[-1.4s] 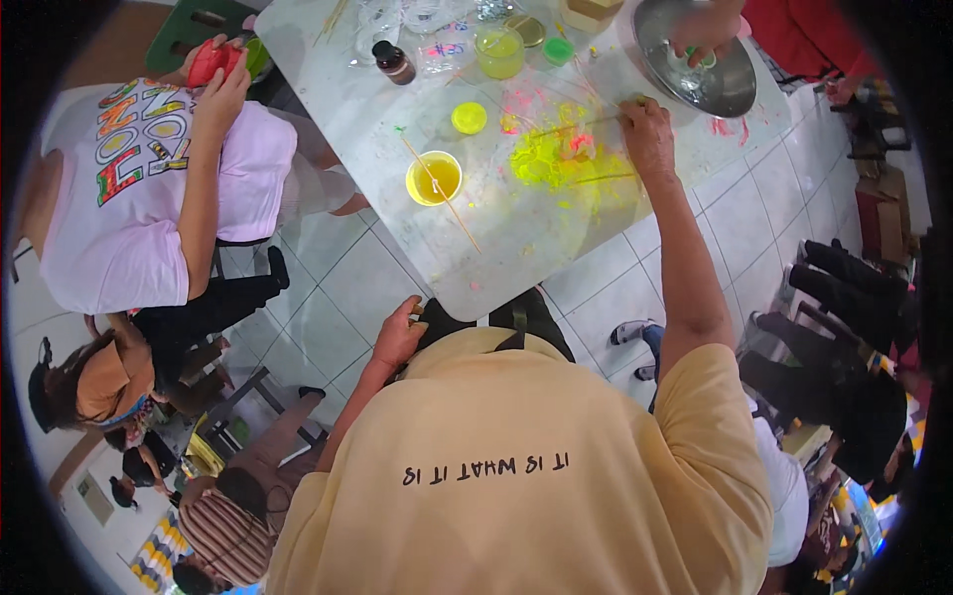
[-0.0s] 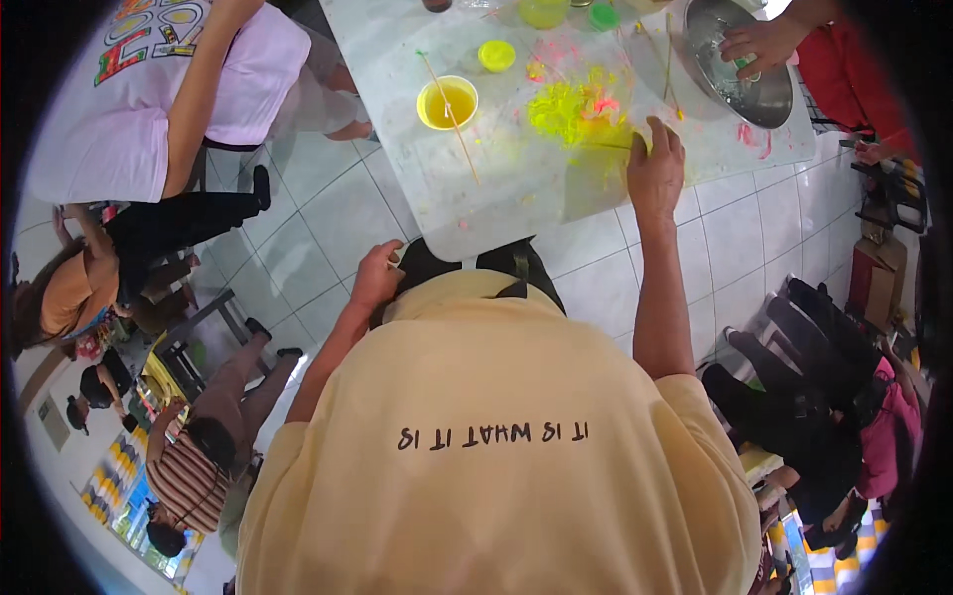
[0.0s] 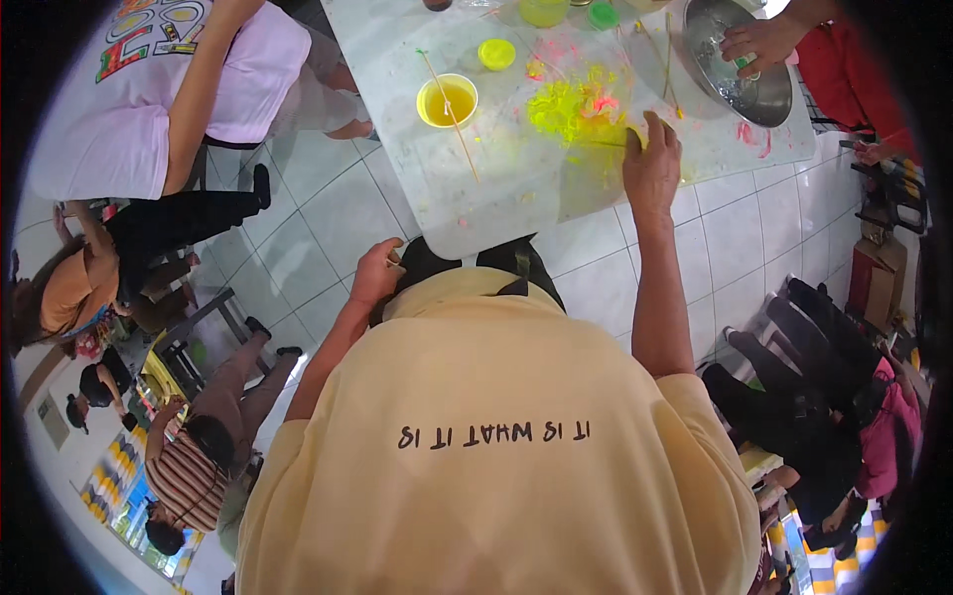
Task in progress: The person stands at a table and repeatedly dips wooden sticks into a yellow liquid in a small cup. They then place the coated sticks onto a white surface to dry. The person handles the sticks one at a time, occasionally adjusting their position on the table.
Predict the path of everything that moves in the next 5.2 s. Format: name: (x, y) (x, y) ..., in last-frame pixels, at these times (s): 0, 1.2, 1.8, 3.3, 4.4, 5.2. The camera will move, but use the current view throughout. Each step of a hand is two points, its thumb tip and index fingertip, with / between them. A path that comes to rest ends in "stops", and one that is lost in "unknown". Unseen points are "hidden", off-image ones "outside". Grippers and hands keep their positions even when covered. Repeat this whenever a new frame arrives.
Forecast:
left hand: (402, 272)/(402, 246) (416, 285)/(411, 264) (418, 287)/(414, 267) (420, 287)/(416, 268) (410, 281)/(408, 265) (373, 291)/(371, 283)
right hand: (634, 135)/(647, 112) (624, 63)/(633, 53) (627, 56)/(629, 49) (604, 77)/(598, 69) (659, 63)/(655, 58) (618, 121)/(633, 106)

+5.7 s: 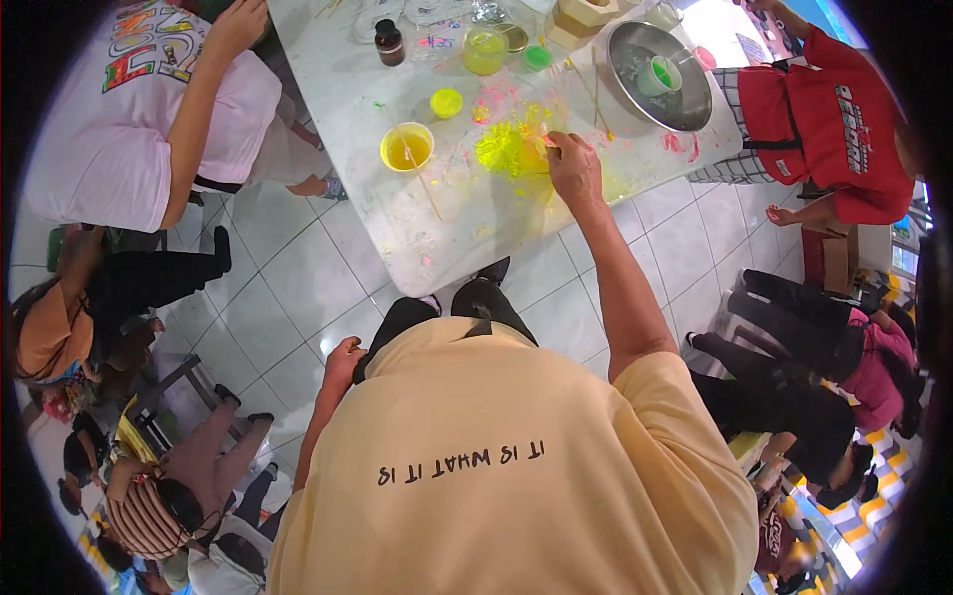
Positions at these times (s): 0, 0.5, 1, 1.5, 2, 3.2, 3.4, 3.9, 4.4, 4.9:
crumpled paint-stained tissue: (545, 144) (583, 157) (592, 157) (584, 145) (581, 141) (569, 191) (567, 188) (597, 164) (561, 185) (569, 173)
left hand: (364, 350)/(358, 341) (387, 344)/(382, 333) (392, 350)/(385, 338) (391, 344)/(385, 336) (393, 348)/(386, 340) (562, 195)/(553, 192) (561, 192)/(553, 193) (540, 199)/(538, 188) (556, 204)/(552, 182) (557, 189)/(549, 170)
right hand: (555, 150)/(552, 136) (581, 158)/(577, 148) (589, 162)/(588, 146) (583, 150)/(577, 133) (589, 144)/(580, 131) (579, 186)/(568, 184) (577, 192)/(567, 182) (604, 164)/(597, 153) (563, 184)/(559, 173) (567, 187)/(571, 162)

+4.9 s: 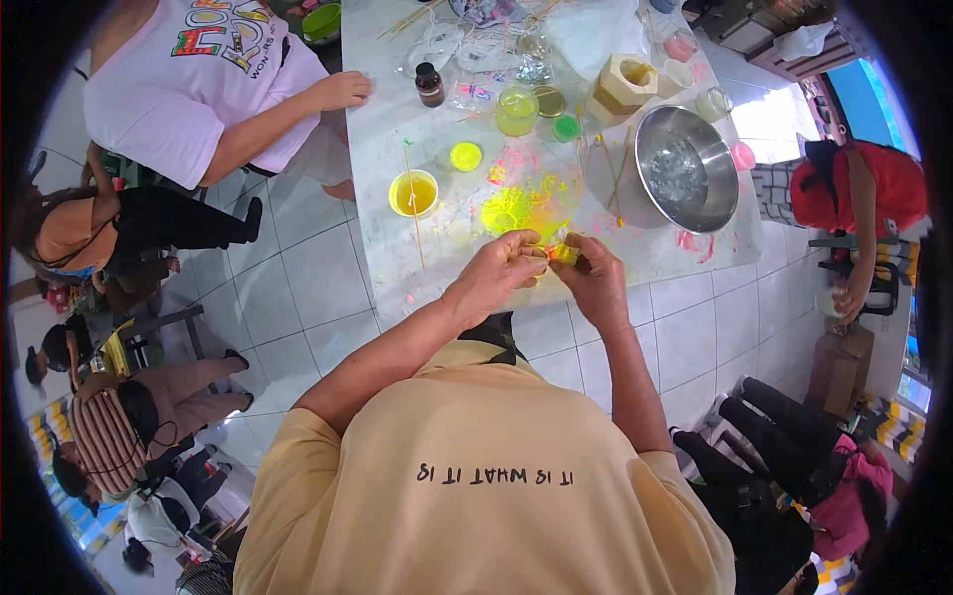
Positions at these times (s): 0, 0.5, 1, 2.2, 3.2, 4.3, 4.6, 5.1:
crumpled paint-stained tissue: (560, 250) (676, 173) (653, 176) (563, 194) (529, 185) (500, 178) (483, 190) (518, 183)
short thin wooden stick: (533, 253) (363, 276) (355, 321) (369, 312) hidden hidden hidden hidden
left hand: (539, 264)/(540, 243) (367, 278)/(371, 257) (354, 316)/(355, 303) (380, 314)/(373, 293) (399, 315)/(371, 280) (415, 312)/(368, 275) stops
right hand: (556, 263)/(567, 239) (675, 176)/(679, 167) (651, 174)/(654, 167) (568, 198)/(568, 190) (532, 187)/(530, 180) (515, 187)/(507, 179) (501, 190)/(487, 183) (528, 197)/(520, 191)

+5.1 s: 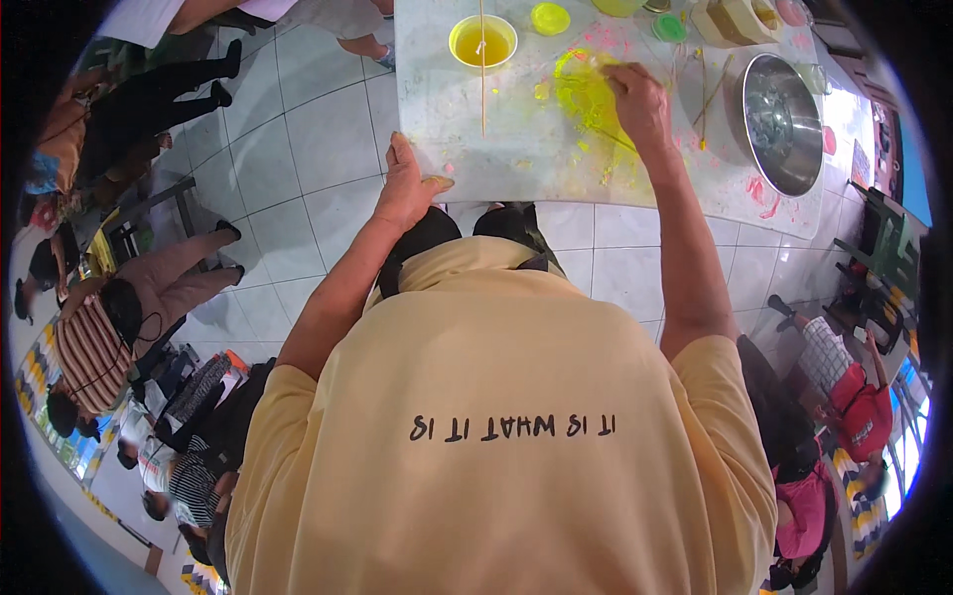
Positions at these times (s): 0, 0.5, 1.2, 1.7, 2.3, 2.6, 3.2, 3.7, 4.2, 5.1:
crumpled paint-stained tissue: (600, 65) (569, 64) (562, 63) (589, 114) (598, 116) (674, 164) (607, 138) (577, 120) (540, 98) (579, 100)
yellow-stained wooden stick: (609, 137) (609, 137) (609, 137) (609, 137) (609, 137) (609, 137) (609, 137) (575, 102) (536, 69) (533, 73)
right hand: (610, 84)/(600, 75) (582, 87)/(570, 75) (575, 71)/(559, 59) (613, 127)/(602, 116) (598, 118)/(600, 107) (675, 160)/(676, 153) (610, 138)/(611, 131) (583, 123)/(583, 118) (533, 103)/(549, 95) (583, 103)/(580, 94)

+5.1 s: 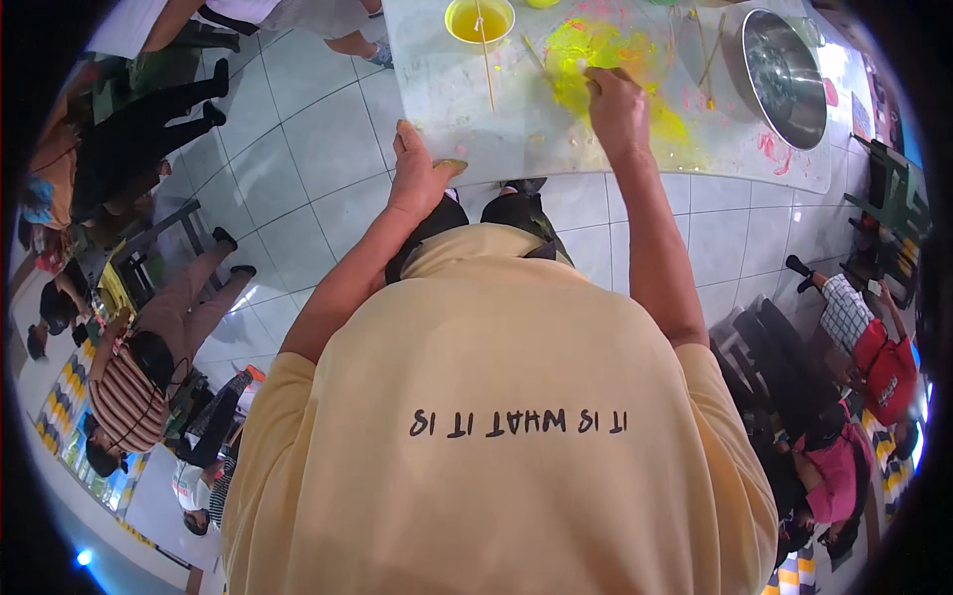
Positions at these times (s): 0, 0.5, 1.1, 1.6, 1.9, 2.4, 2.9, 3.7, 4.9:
crumpled paint-stained tissue: (587, 80) (561, 82) (564, 100) (631, 126) (582, 104) (558, 80) (556, 85) (568, 89) (623, 62)
right hand: (591, 82)/(588, 73) (565, 89)/(566, 78) (573, 111)/(572, 100) (637, 129)/(637, 117) (591, 105)/(587, 93) (565, 79)/(560, 69) (554, 100)/(557, 78) (573, 96)/(573, 90) (632, 71)/(626, 58)

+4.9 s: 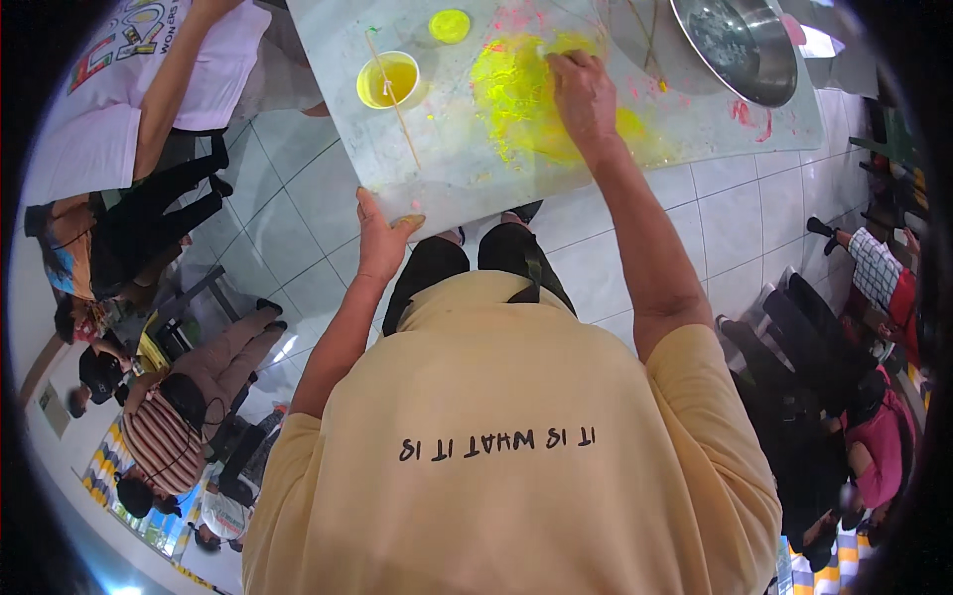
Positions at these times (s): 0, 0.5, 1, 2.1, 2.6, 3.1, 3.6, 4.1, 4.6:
crumpled paint-stained tissue: (548, 65) (629, 116) (550, 126) (635, 277) (634, 275) (683, 283) (696, 300) (695, 289) (687, 267)
yellow-stained wooden stick: hidden hidden hidden hidden (657, 259) (706, 273) (720, 290) (721, 273) (722, 249)
left hand: (419, 218)/(363, 188) (419, 216)/(359, 188) (428, 207)/(368, 178) (386, 238)/(357, 203) (366, 269)/(353, 241) (372, 261)/(375, 242) (370, 254)/(377, 245) (351, 239)/(355, 230) (350, 258)/(349, 240)
right hand: (559, 72)/(550, 61) (628, 117)/(623, 106) (561, 143)/(552, 129) (641, 277)/(642, 259) (640, 280)/(643, 260) (687, 290)/(689, 272) (699, 307)/(702, 289) (698, 300)/(703, 280) (692, 276)/(696, 251)

